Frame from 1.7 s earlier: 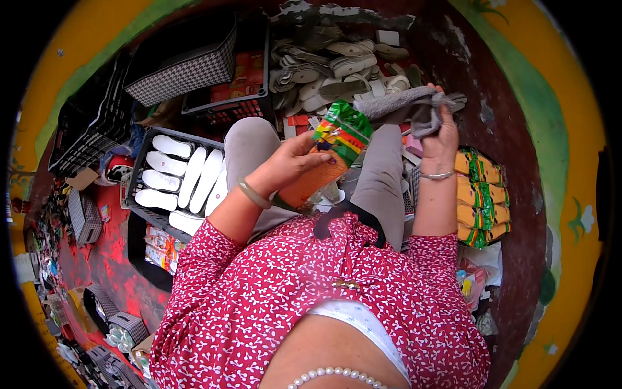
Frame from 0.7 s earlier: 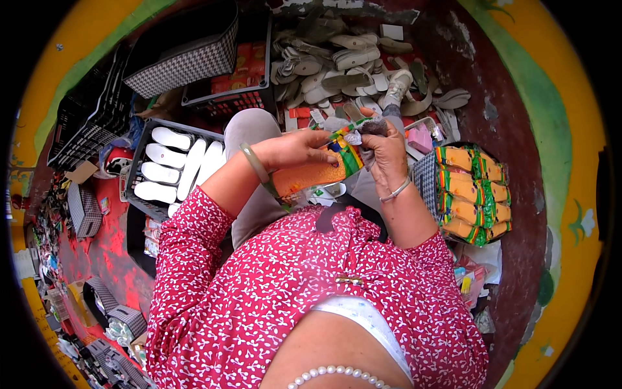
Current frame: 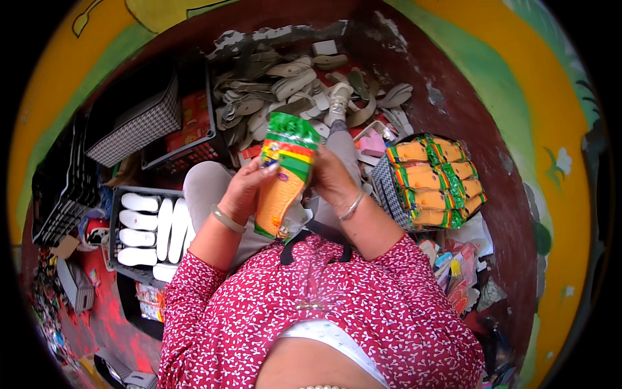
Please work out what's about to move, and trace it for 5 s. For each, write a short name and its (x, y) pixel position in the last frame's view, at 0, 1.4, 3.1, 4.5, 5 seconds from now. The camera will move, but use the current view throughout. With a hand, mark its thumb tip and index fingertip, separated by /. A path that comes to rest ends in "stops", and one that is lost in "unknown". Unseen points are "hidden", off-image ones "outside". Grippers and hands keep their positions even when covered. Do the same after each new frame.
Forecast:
orange insoles in green-trimmed plastic packet: (284, 177) (418, 164) stops
grey wiping cloth: hidden (294, 163) (294, 165) (346, 168) (342, 180)
left hand: (270, 166)/(281, 154) (284, 144)/(296, 149) (284, 149)/(294, 153) (245, 132)/(245, 128) (275, 197)/(273, 198)
right hand: (305, 151)/(297, 139) (424, 166)/(424, 167) (413, 168)/(432, 154) (350, 162)/(345, 153) (346, 179)/(340, 171)

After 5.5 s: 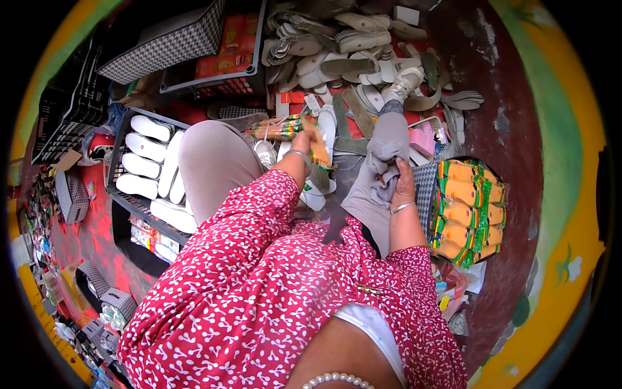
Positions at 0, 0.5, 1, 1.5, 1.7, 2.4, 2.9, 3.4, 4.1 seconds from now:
grey wiping cloth: (386, 172) (407, 169) (356, 171) (364, 185) (374, 168) (368, 185) (363, 198) (371, 208) (401, 169)
orange insoles in green-trimmed plastic packet: (316, 144) (333, 189) (335, 182) (344, 234) (331, 220) (320, 226) (316, 221) (321, 228) (293, 201)
left hand: (313, 136)/(318, 134) (331, 139)/(348, 105) (321, 118)/(363, 117) (351, 173)/(366, 130) (327, 157)/(346, 118) (342, 164)/(350, 138) (336, 154)/(342, 142) (342, 167)/(349, 154) (299, 128)/(305, 117)
right hand: (397, 161)/(392, 152) (420, 155)/(412, 142) (315, 199)/(323, 164) (389, 110)/(377, 124) (422, 117)/(391, 118) (358, 166)/(352, 150) (351, 172)/(352, 171) (362, 188)/(361, 189) (428, 167)/(409, 159)

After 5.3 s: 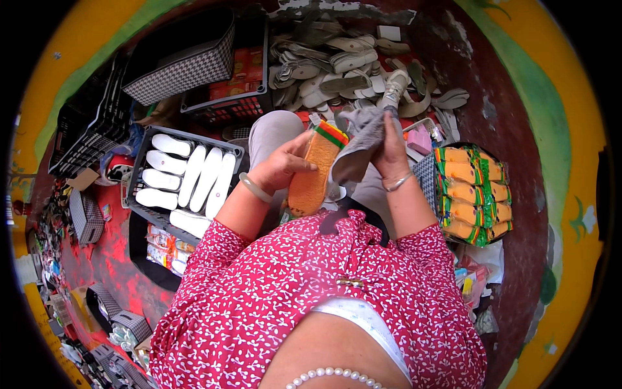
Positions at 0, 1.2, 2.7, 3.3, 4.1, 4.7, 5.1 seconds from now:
grey wiping cloth: (361, 144) (355, 151) (348, 137) (352, 138) (354, 144) (355, 160) (341, 132)
orange insoles in green-trimmed plastic packet: (314, 170) (304, 167) (317, 165) (321, 170) (328, 177) stops
left hand: (317, 170)/(333, 137) (294, 132)/(317, 130) (334, 154)/(328, 144) (334, 148)/(344, 143) (344, 158)/(351, 153) (343, 166)/(348, 156) (335, 159)/(342, 150)
right hand: (389, 112)/(366, 113) (372, 127)/(356, 128) (350, 128)/(346, 112) (353, 120)/(351, 113) (345, 142)/(338, 128) (356, 115)/(352, 128) (340, 138)/(340, 125)

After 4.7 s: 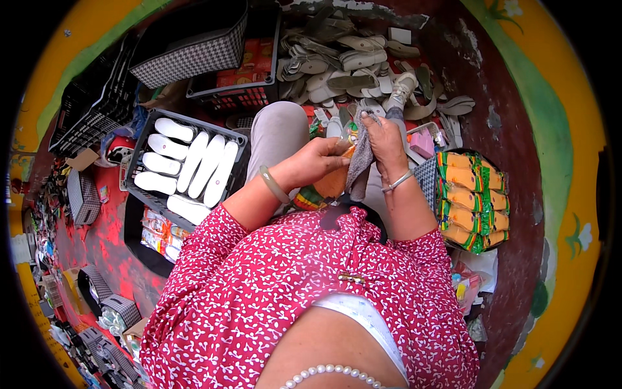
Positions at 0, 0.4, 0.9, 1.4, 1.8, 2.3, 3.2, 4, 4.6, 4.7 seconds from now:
grey wiping cloth: (361, 158) (349, 128) (349, 140) (389, 112) (360, 139) (389, 127) (382, 115) (314, 115) (326, 132) (330, 124)
orange insoles in green-trimmed plastic packet: (332, 176) (329, 173) (324, 171) (315, 147) (329, 153) (338, 145) (319, 133) (332, 110) (316, 106) (324, 103)
left hand: (348, 162)/(354, 152) (341, 155)/(348, 146) (341, 154)/(347, 145) (320, 128)/(331, 119) (339, 147)/(350, 124) (340, 151)/(350, 128) (324, 126)/(335, 114) (298, 90)/(337, 90) (282, 87)/(327, 84) (292, 89)/(335, 85)
right hand: (365, 113)/(360, 125) (348, 134)/(348, 121) (352, 119)/(350, 115) (401, 108)/(389, 99) (356, 111)/(361, 110) (409, 97)/(395, 97) (391, 91)/(382, 88) (315, 141)/(313, 109) (318, 142)/(320, 114) (321, 133)/(326, 106)

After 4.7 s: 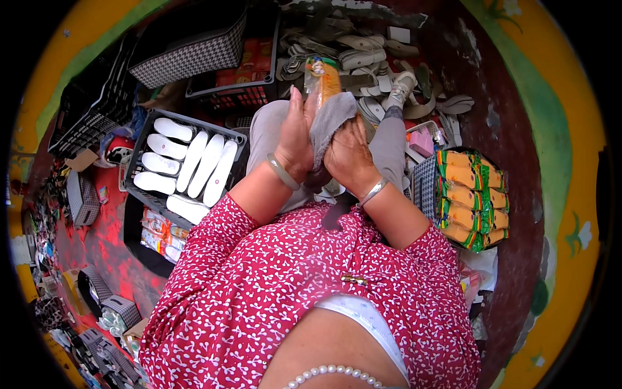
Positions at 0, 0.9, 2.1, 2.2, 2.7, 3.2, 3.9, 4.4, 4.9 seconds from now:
grey wiping cloth: (329, 124) (331, 131) (341, 160) (342, 162) (353, 168) (371, 137) (355, 155) (375, 130) (342, 153)
orange insoles in green-trimmed plastic packet: (324, 102) (298, 85) (321, 95) (322, 97) (313, 100) (312, 99) (322, 110) (303, 90) (306, 91)
left hand: (292, 88)/(334, 85) (294, 77)/(304, 65) (325, 102)/(332, 78) (325, 103)/(333, 82) (316, 99)/(324, 81) (312, 99)/(320, 79) (321, 111)/(331, 92) (302, 90)/(308, 69) (309, 91)/(312, 71)
right hand: (321, 132)/(326, 106) (338, 138)/(328, 112) (330, 155)/(320, 147) (331, 157)/(320, 152) (342, 164)/(332, 160) (363, 127)/(346, 122) (344, 148)/(336, 136) (368, 123)/(354, 113) (330, 148)/(323, 134)

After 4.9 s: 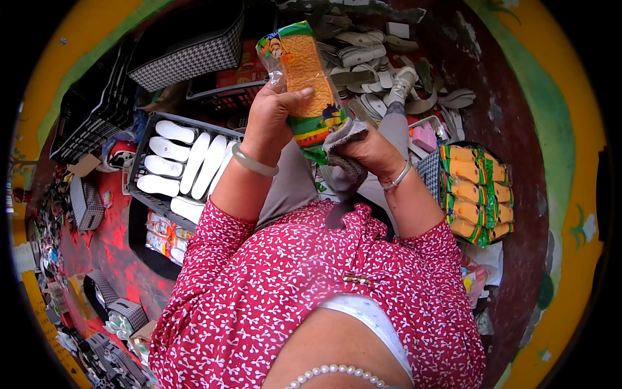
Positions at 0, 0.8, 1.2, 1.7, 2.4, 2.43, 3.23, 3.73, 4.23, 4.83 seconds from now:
grey wiping cloth: (344, 151) (386, 125) (352, 113) (342, 136) (365, 135) (369, 131) (417, 109) (335, 115) (349, 127) (391, 117)
orange insoles in green-trimmed plastic packet: (306, 89) (289, 84) (330, 86) (310, 83) (319, 111) (322, 121) (325, 124) (330, 149) (322, 161) (321, 147)
left hand: (308, 89)/(311, 68) (285, 77)/(286, 57) (334, 98)/(336, 73) (317, 90)/(319, 72) (321, 127)/(352, 112) (318, 131)/(344, 111) (328, 112)/(335, 88) (341, 121)/(352, 96) (346, 147)/(364, 131) (336, 127)/(347, 105)
right hand: (332, 146)/(324, 132) (379, 129)/(371, 104) (338, 121)/(331, 100) (332, 140)/(329, 118) (365, 143)/(348, 120) (369, 140)/(352, 119) (465, 95)/(442, 70) (343, 126)/(335, 99) (355, 100)/(356, 101) (413, 101)/(387, 87)

